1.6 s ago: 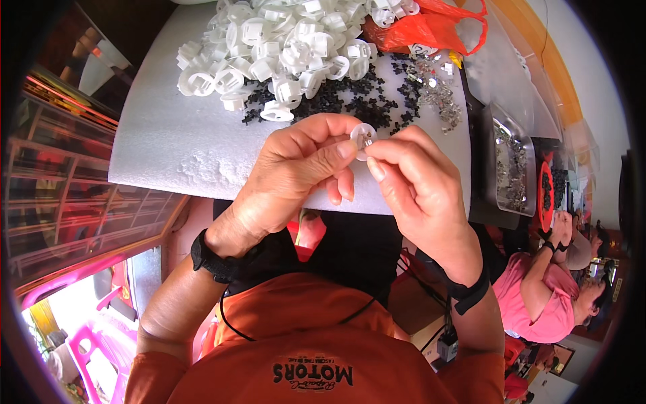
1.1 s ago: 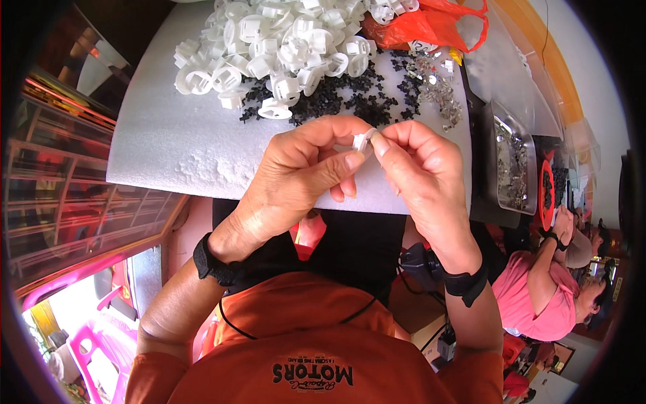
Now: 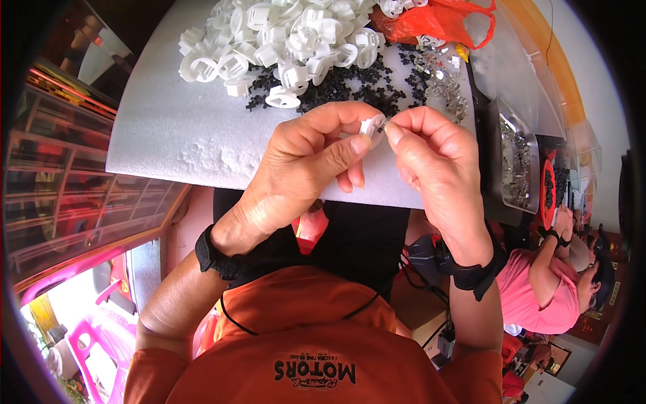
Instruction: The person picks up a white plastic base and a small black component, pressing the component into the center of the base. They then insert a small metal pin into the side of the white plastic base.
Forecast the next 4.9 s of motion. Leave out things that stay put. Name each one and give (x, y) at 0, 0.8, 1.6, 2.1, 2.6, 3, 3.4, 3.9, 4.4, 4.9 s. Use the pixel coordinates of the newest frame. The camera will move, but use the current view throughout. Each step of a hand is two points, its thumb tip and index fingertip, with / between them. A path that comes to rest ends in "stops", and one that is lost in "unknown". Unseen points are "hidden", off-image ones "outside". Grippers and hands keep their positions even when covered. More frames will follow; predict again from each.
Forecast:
white round plastic base: (372, 130) (373, 125) (371, 127) (370, 123) (367, 129) (363, 125) (371, 128) (365, 126) (358, 127) (348, 117)
left hand: (369, 142)/(379, 120) (364, 127)/(376, 116) (362, 122)/(376, 115) (365, 126)/(378, 113) (362, 120)/(374, 120) (355, 112)/(371, 114) (357, 131)/(370, 115) (363, 142)/(370, 117) (357, 145)/(359, 118) (347, 129)/(357, 114)
right hand: (392, 130)/(389, 135) (384, 125)/(382, 132) (384, 127)/(384, 133) (392, 117)/(390, 124) (374, 120)/(377, 130) (378, 133)/(371, 134) (383, 153)/(384, 143) (375, 138)/(378, 135) (367, 138)/(366, 138) (476, 196)/(458, 191)

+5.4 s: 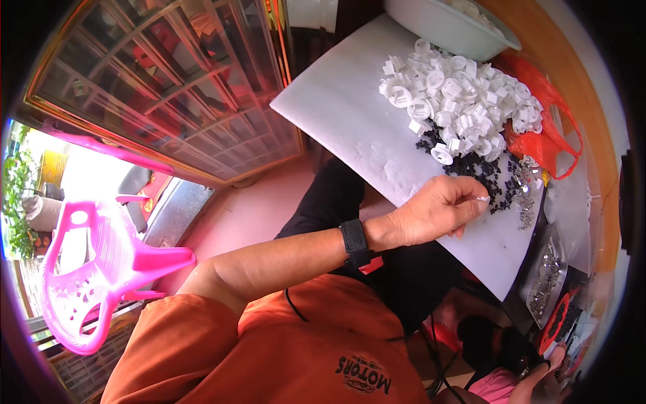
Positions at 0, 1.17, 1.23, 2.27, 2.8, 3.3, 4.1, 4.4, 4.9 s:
white round plastic base: (482, 200) (480, 195) (480, 194) (467, 200) (468, 199) (463, 193) (465, 187) stops
left hand: (484, 206)/(486, 207) (485, 190)/(484, 197) (484, 192)/(484, 199) (465, 187)/(469, 195) (465, 183)/(467, 196) (462, 177)/(463, 188) (462, 175)/(465, 182) (467, 170)/(468, 187) (467, 168)/(459, 195)
right hand: (568, 343)/(578, 358) (540, 365)/(561, 352) (541, 365)/(561, 352) (501, 213)/(500, 200) (493, 201)/(491, 187) (490, 216)/(489, 208) (484, 221)/(486, 218) (485, 216)/(486, 217) (482, 210)/(483, 210)

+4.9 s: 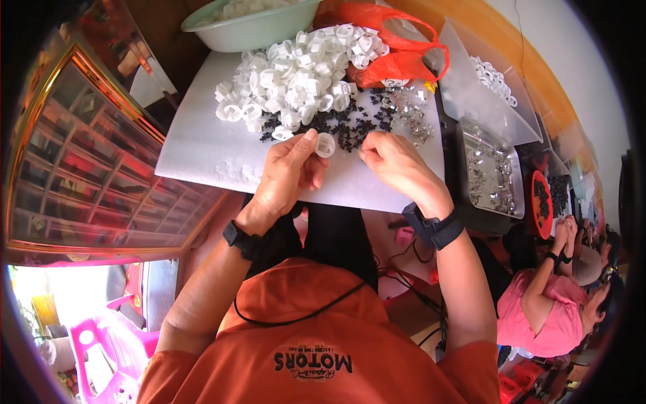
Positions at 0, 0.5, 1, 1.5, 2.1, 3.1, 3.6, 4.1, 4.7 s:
white round plastic base: (324, 145) (327, 147) (328, 152) (328, 154) (329, 157) (336, 168) (462, 97) hidden hidden
small black component: hidden hidden (329, 142) (327, 142) hidden (334, 165) hidden hidden hidden
left hand: (311, 131)/(325, 155) (312, 129)/(326, 159) (312, 131)/(326, 164) (312, 131)/(328, 165) (318, 137)/(333, 164) (329, 164)/(344, 163) (331, 158)/(338, 152) (334, 163)/(342, 160) (335, 161)/(344, 158)
right hand: (366, 153)/(371, 152) (362, 150)/(367, 152) (333, 139)/(337, 147) (331, 141)/(339, 142) (329, 143)/(333, 147) (347, 169)/(354, 172) (467, 113)/(462, 119) (410, 134)/(411, 119) (338, 89)/(352, 89)

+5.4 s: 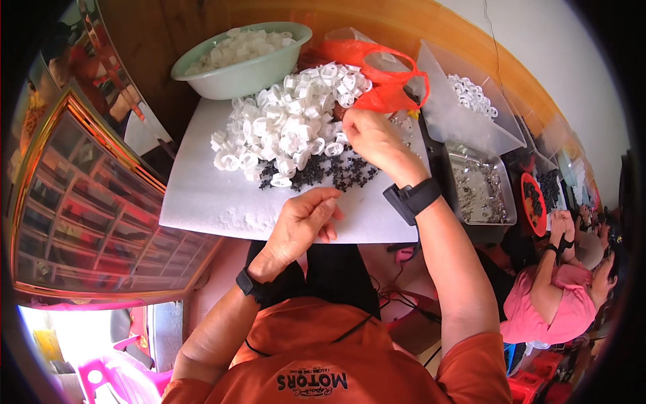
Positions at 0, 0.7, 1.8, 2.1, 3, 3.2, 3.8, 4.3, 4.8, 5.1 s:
white round plastic base: (342, 137) (336, 147) stops
small metal pin: hidden hidden hidden hidden (396, 186) (396, 185) (332, 201) (336, 191) (327, 200) (330, 203)
left hand: (332, 200)/(341, 196) (325, 191)/(336, 192) (317, 189)/(328, 190) (320, 192)/(332, 189) (320, 192)/(330, 184) (317, 190)/(331, 185) (313, 187)/(331, 200) (319, 190)/(331, 193) (312, 184)/(332, 198) (316, 187)/(335, 199)
right hand: (347, 132)/(353, 130) (355, 147)/(357, 145) (421, 181)/(418, 173) (415, 177)/(414, 171) (402, 188)/(403, 185) (404, 185)/(407, 183) (344, 201)/(346, 197) (346, 198)/(346, 194) (340, 207)/(334, 201) (344, 210)/(338, 202)

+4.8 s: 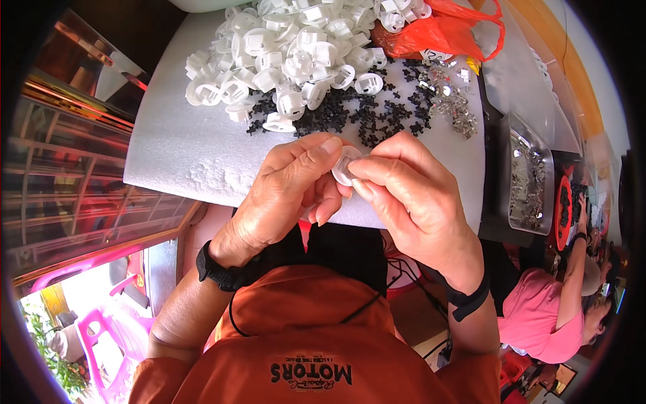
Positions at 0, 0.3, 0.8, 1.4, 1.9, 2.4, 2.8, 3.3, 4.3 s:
white round plastic base: (347, 166) (353, 168) (358, 164) (353, 158) (354, 157) (328, 152) (184, 130) (340, 148) (360, 161)
small metal pin: (348, 166) (353, 169) hidden hidden hidden (328, 155) (185, 134) (340, 151) (360, 162)
left hand: (328, 137)/(356, 159) (334, 142)/(360, 161) (348, 163)/(363, 152) (349, 171)/(361, 153) (354, 170)/(360, 152) (298, 141)/(330, 135) (153, 132)/(190, 112) (317, 125)/(346, 141) (344, 136)/(364, 162)
right hand: (367, 180)/(360, 170) (372, 183)/(365, 172) (366, 180)/(371, 174) (360, 175)/(364, 172) (360, 174)/(362, 178) (426, 147)/(416, 130) (432, 144)/(422, 131) (431, 148)/(425, 140) (431, 150)/(435, 147)

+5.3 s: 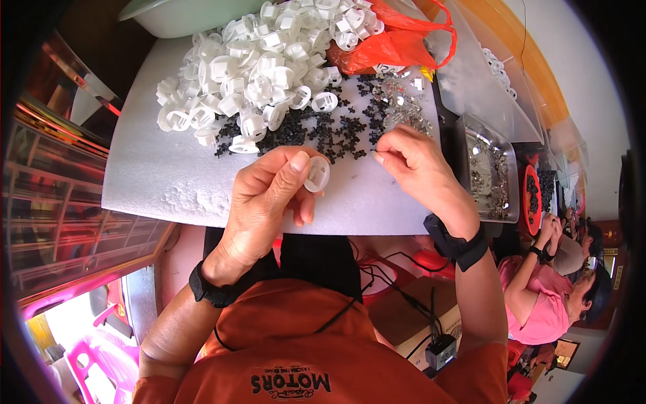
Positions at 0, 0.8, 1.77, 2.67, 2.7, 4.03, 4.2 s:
white round plastic base: (316, 174) (317, 170) (319, 177) (320, 183) (321, 183) (333, 191) (332, 190)
small black component: hidden hidden (319, 166) (319, 173) (319, 173) (330, 187) (329, 186)
left hand: (298, 153)/(322, 161) (303, 154)/(324, 172) (296, 142)/(318, 185) (303, 151)/(318, 190) (303, 151)/(318, 190) (323, 188)/(343, 179) (324, 188)/(341, 180)
right hand: (382, 155)/(384, 151) (381, 159)/(390, 157) (331, 166)/(337, 169) (326, 168)/(332, 169) (327, 167)/(331, 169) (345, 191)/(355, 196) (344, 190)/(354, 196)

